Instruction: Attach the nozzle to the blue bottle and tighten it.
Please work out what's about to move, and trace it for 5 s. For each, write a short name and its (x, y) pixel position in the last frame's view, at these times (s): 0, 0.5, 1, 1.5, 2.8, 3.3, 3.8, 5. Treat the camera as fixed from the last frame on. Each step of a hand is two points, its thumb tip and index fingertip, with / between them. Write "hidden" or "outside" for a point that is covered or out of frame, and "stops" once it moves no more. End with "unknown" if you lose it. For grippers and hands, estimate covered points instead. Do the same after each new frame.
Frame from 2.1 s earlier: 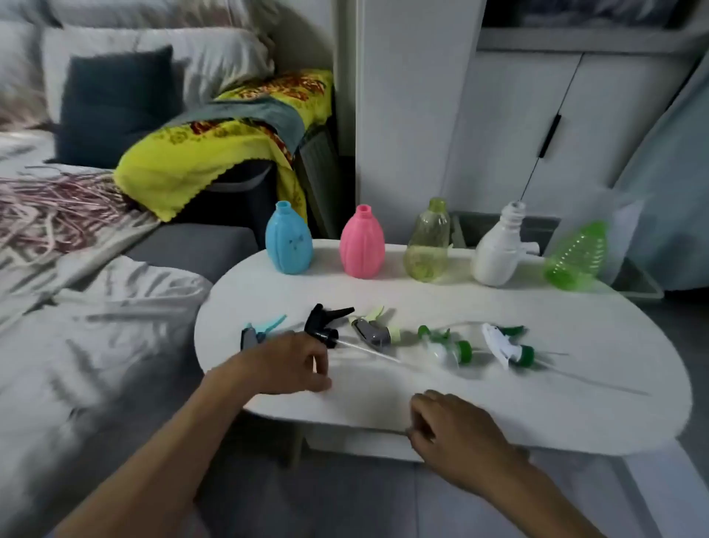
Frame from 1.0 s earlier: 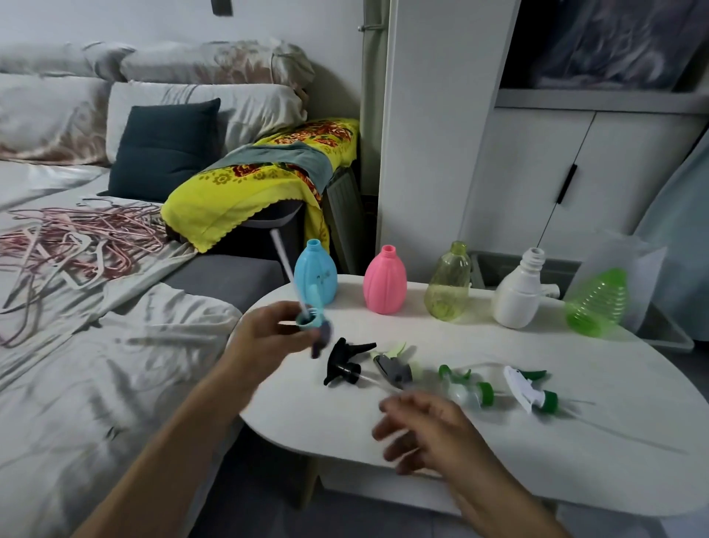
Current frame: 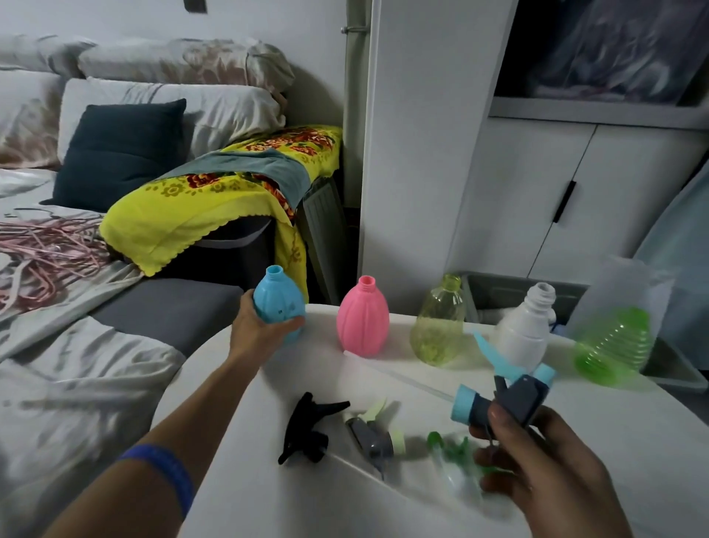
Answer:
blue bottle: (279, 302) (297, 375) (347, 397) (376, 418) (375, 431) (446, 534) outside (499, 531)
blue and grey spray nozzle: (512, 399) (585, 376) (552, 406) (506, 434) outside (519, 359) (534, 378) (587, 412)
left hand: (302, 323)/(263, 293) (292, 431)/(283, 331) (336, 453)/(338, 350) (356, 474)/(377, 366) (350, 466)/(382, 385) outside/(457, 484) outside/(469, 524) outside/(484, 470)
right hand: (489, 418)/(488, 408) (582, 402)/(558, 378) (539, 444)/(530, 398) (488, 459)/(505, 432) (446, 485)/(456, 502) (536, 416)/(475, 374) (529, 441)/(490, 406) (499, 414)/(541, 472)

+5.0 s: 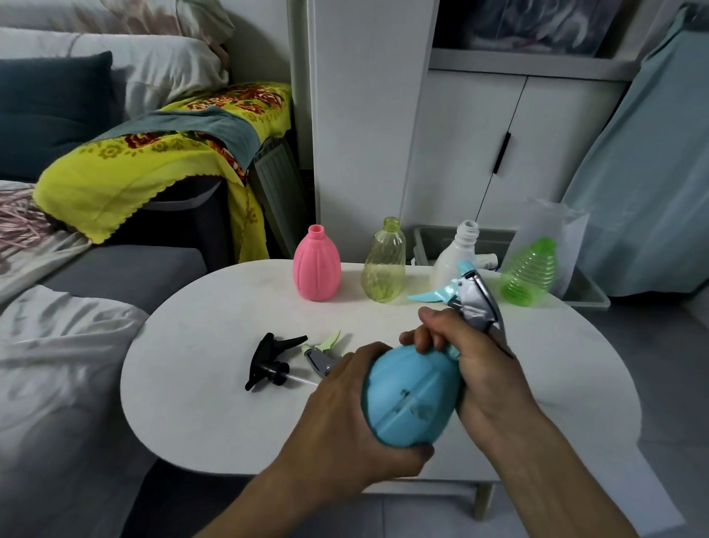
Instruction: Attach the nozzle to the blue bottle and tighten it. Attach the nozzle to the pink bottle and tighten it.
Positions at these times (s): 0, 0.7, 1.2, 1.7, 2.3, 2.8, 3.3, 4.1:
blue bottle: (411, 393) (390, 385) (397, 373) (400, 371) (397, 384) (401, 382) (382, 382) (235, 263)
blue and grey spray nozzle: (473, 301) (447, 312) (496, 313) (502, 318) (494, 303) (494, 306) (435, 313) (222, 206)
left hand: (435, 454)/(401, 353) (421, 430)/(390, 341) (374, 347)/(390, 351) (352, 348)/(367, 308) (376, 374)/(394, 352) (404, 394)/(394, 356) (422, 447)/(379, 334) (249, 273)/(223, 243)
right hand: (414, 313)/(439, 346) (406, 307)/(408, 342) (456, 288)/(456, 324) (461, 291)/(466, 326) (455, 288)/(461, 332) (445, 291)/(459, 331) (383, 322)/(393, 299) (316, 384)/(348, 305)

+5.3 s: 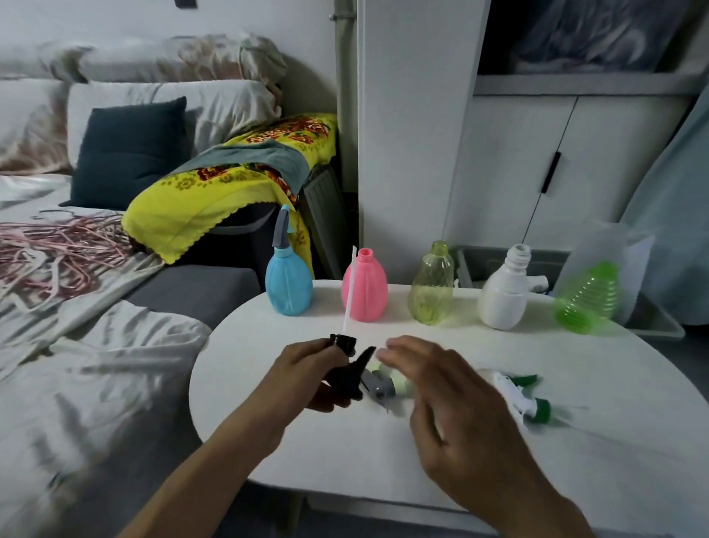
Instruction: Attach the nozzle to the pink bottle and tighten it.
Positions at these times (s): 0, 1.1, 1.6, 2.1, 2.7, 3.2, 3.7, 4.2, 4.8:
pink bottle: (364, 287) (364, 287) (364, 287) (356, 286) (336, 354) (349, 348) (384, 372) (380, 383) (374, 377)
black spray nozzle: (347, 372) (404, 353) (519, 309) (552, 310) (549, 300) (548, 303) (479, 351) (475, 358) (461, 391)
left hand: (345, 354)/(359, 365) (410, 369)/(414, 356) (375, 300)/(350, 260) (374, 303)/(337, 269) (349, 403)/(319, 325) (360, 397)/(327, 319) (387, 422)/(373, 331) (386, 438)/(376, 337) (375, 426)/(375, 334)
right hand: (417, 400)/(379, 348) (428, 388)/(427, 348) (478, 331)/(501, 323) (524, 320)/(517, 317) (529, 313)/(530, 299) (534, 317)/(533, 300) (446, 370)/(461, 339) (449, 377)/(464, 333) (427, 407)/(434, 379)

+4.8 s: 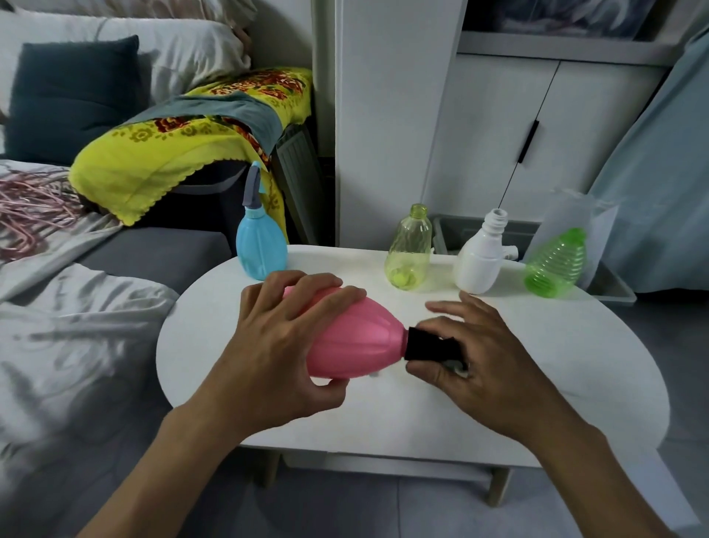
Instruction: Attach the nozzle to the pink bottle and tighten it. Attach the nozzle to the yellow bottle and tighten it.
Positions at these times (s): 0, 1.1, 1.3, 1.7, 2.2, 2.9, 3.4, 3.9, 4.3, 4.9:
pink bottle: (352, 336) (402, 381) (425, 352) (443, 413) (439, 404) (445, 381) (355, 276) (334, 256) stops
black spray nozzle: (438, 347) (469, 270) (487, 252) (521, 287) (512, 293) (511, 295) (364, 205) (334, 202) stops
yellow and grey spray nozzle: (355, 344) (355, 344) (355, 344) (355, 344) (355, 344) (355, 344) (355, 344) (355, 344) (355, 344) (406, 297)
left hand: (353, 383)/(353, 292) (409, 360)/(422, 333) (448, 403)/(422, 312) (443, 457)/(458, 357) (447, 467)/(453, 351) (462, 454)/(438, 327) (379, 310)/(340, 239) (347, 282)/(313, 232) (321, 329)/(292, 288) (321, 313)/(327, 292)
right hand: (405, 363)/(412, 337) (464, 298)/(430, 287) (472, 292)/(452, 283) (477, 298)/(489, 345) (464, 300)/(483, 344) (458, 287)/(462, 322) (394, 323)/(409, 281) (412, 376)/(413, 366) (386, 364)/(366, 333) (442, 310)/(427, 287)

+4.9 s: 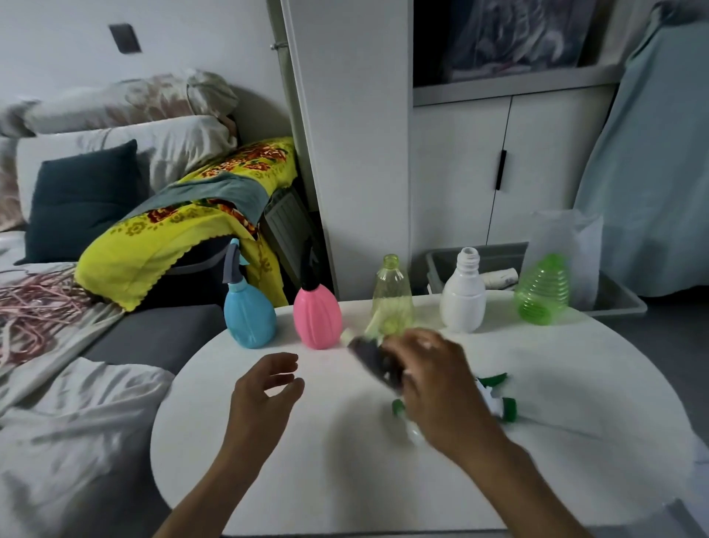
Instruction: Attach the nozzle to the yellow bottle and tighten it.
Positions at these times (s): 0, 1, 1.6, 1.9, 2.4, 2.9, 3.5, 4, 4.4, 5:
translucent yellow bottle: (391, 297) (336, 367) (320, 389) (351, 400) (351, 405) (343, 421) (340, 432) (331, 440) (330, 432) (340, 424)
yellow and grey spray nozzle: (377, 357) (594, 277) (502, 310) (430, 355) (419, 371) (412, 372) (406, 387) (393, 432) (390, 427) (404, 422)
left hand: (301, 382)/(304, 360) (364, 385)/(337, 336) (342, 414)/(324, 357) (364, 434)/(355, 370) (365, 440)/(359, 376) (362, 461)/(362, 392) (361, 475)/(366, 400) (341, 482)/(351, 411) (347, 471)/(354, 398) (356, 461)/(359, 389)
right hand: (414, 365)/(395, 344) (572, 301)/(584, 277) (481, 343)/(489, 308) (420, 387)/(433, 330) (404, 404)/(412, 350) (402, 405)/(403, 355) (383, 416)/(383, 352) (375, 443)/(374, 418) (368, 444)/(366, 409) (374, 443)/(377, 396)

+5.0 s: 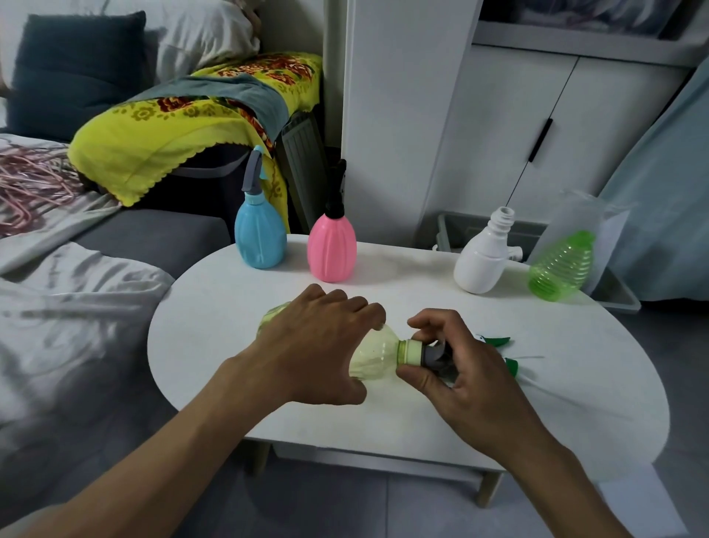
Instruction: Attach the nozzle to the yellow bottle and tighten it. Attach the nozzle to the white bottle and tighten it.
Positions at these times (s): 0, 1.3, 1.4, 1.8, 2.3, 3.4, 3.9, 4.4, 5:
translucent yellow bottle: (357, 351) (452, 373) (452, 388) (452, 389) (456, 409) (419, 318) (405, 255) (403, 243) (405, 245)
yellow and grey spray nozzle: (433, 356) (552, 287) (547, 283) (544, 289) (556, 289) (472, 227) (421, 193) (421, 184) (420, 181)
left hand: (370, 386)/(382, 321) (464, 439)/(448, 340) (460, 451)/(458, 364) (463, 449)/(453, 368) (473, 457)/(468, 393) (440, 364)/(410, 289) (352, 251)/(316, 205) (359, 253)/(318, 214) (349, 265)/(306, 228)
right hand: (397, 371)/(408, 328) (513, 283)/(517, 328) (515, 293)/(512, 335) (486, 294)/(512, 334) (500, 301)/(529, 346) (399, 322)/(423, 278) (380, 245)/(420, 226) (381, 235)/(424, 225) (396, 276)/(442, 249)

